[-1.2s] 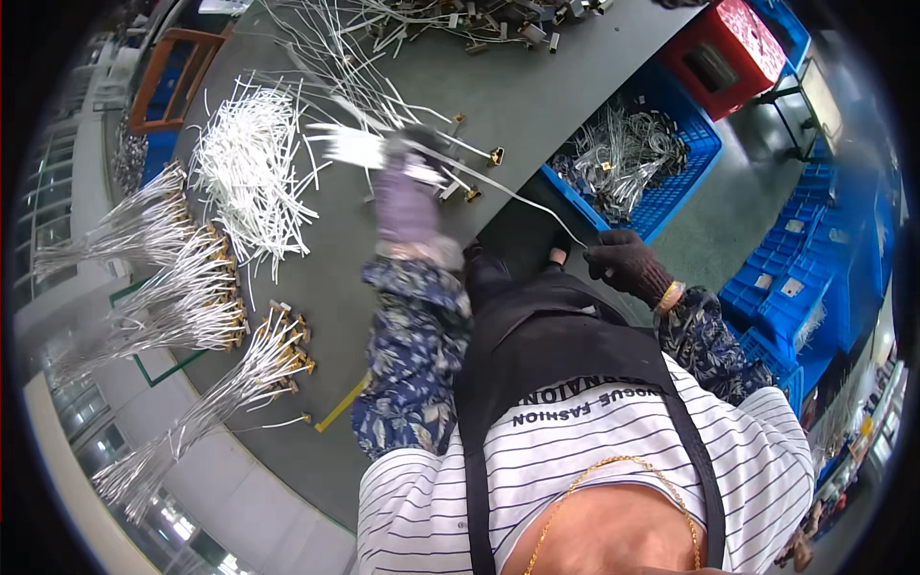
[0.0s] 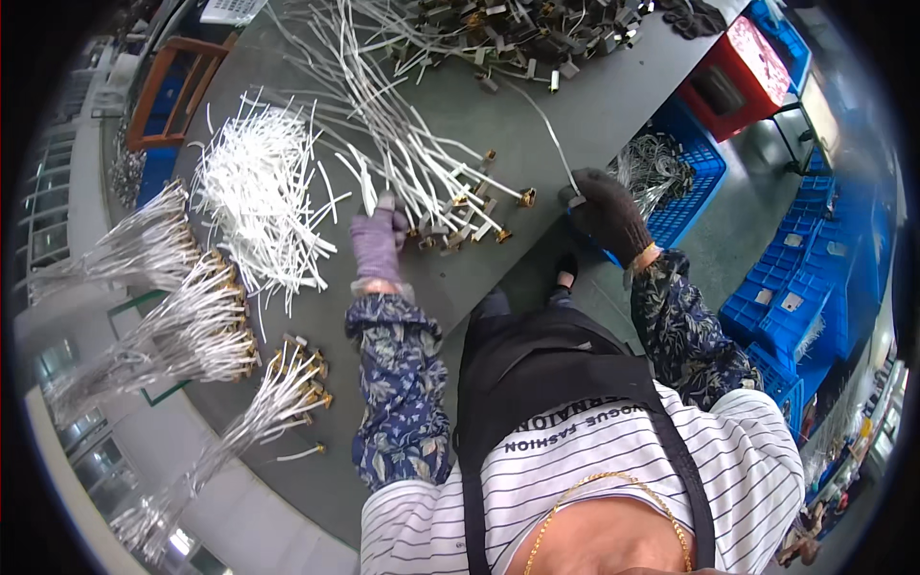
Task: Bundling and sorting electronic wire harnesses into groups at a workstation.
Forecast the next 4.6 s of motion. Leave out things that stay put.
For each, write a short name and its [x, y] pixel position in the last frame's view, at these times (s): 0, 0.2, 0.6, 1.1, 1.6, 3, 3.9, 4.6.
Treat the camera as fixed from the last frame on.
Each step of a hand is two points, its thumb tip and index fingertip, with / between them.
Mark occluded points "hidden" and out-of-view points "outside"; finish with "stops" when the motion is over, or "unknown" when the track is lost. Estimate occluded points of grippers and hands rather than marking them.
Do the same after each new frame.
bunch of short white sleeves: [368, 190] [376, 181] [407, 162] [386, 186] [533, 160] [469, 174] [498, 155] [483, 170]
thin wire with end connector: [548, 126] [543, 124] [499, 147] [547, 128] [603, 244] [496, 185] [566, 220] [516, 285]
left hand: [392, 194]/[397, 206] [395, 185]/[392, 199] [425, 178]/[415, 183] [403, 181]/[418, 179] [556, 161]/[557, 159] [493, 188]/[485, 189] [518, 145]/[529, 148] [503, 157]/[522, 159]
right hand: [576, 200]/[573, 188] [571, 205]/[568, 189] [456, 246]/[453, 243] [567, 187]/[563, 182] [659, 360]/[662, 360] [521, 219]/[516, 197] [652, 357]/[653, 352] [657, 351]/[653, 343]

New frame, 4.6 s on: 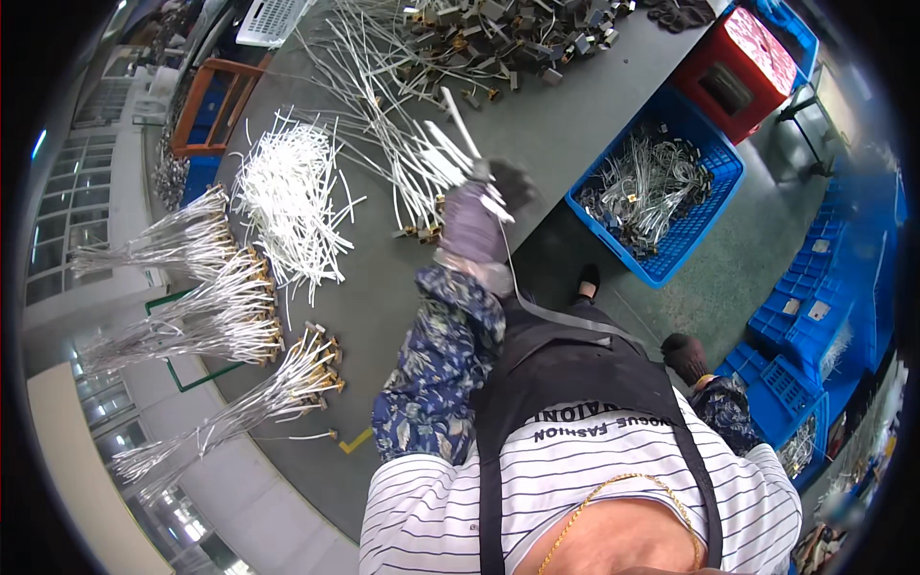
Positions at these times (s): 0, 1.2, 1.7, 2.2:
bunch of short white sleeves: [463, 168] [489, 257] [440, 203] [402, 177]
thin wire with end connector: [513, 280] [540, 280] [528, 219] hidden
left hand: [479, 156]/[499, 158] [513, 241]/[526, 250] [463, 194]/[473, 184] [411, 184]/[410, 195]
right hand: [668, 357]/[665, 349] [659, 359]/[661, 354] [617, 308]/[623, 309] [454, 230]/[462, 195]

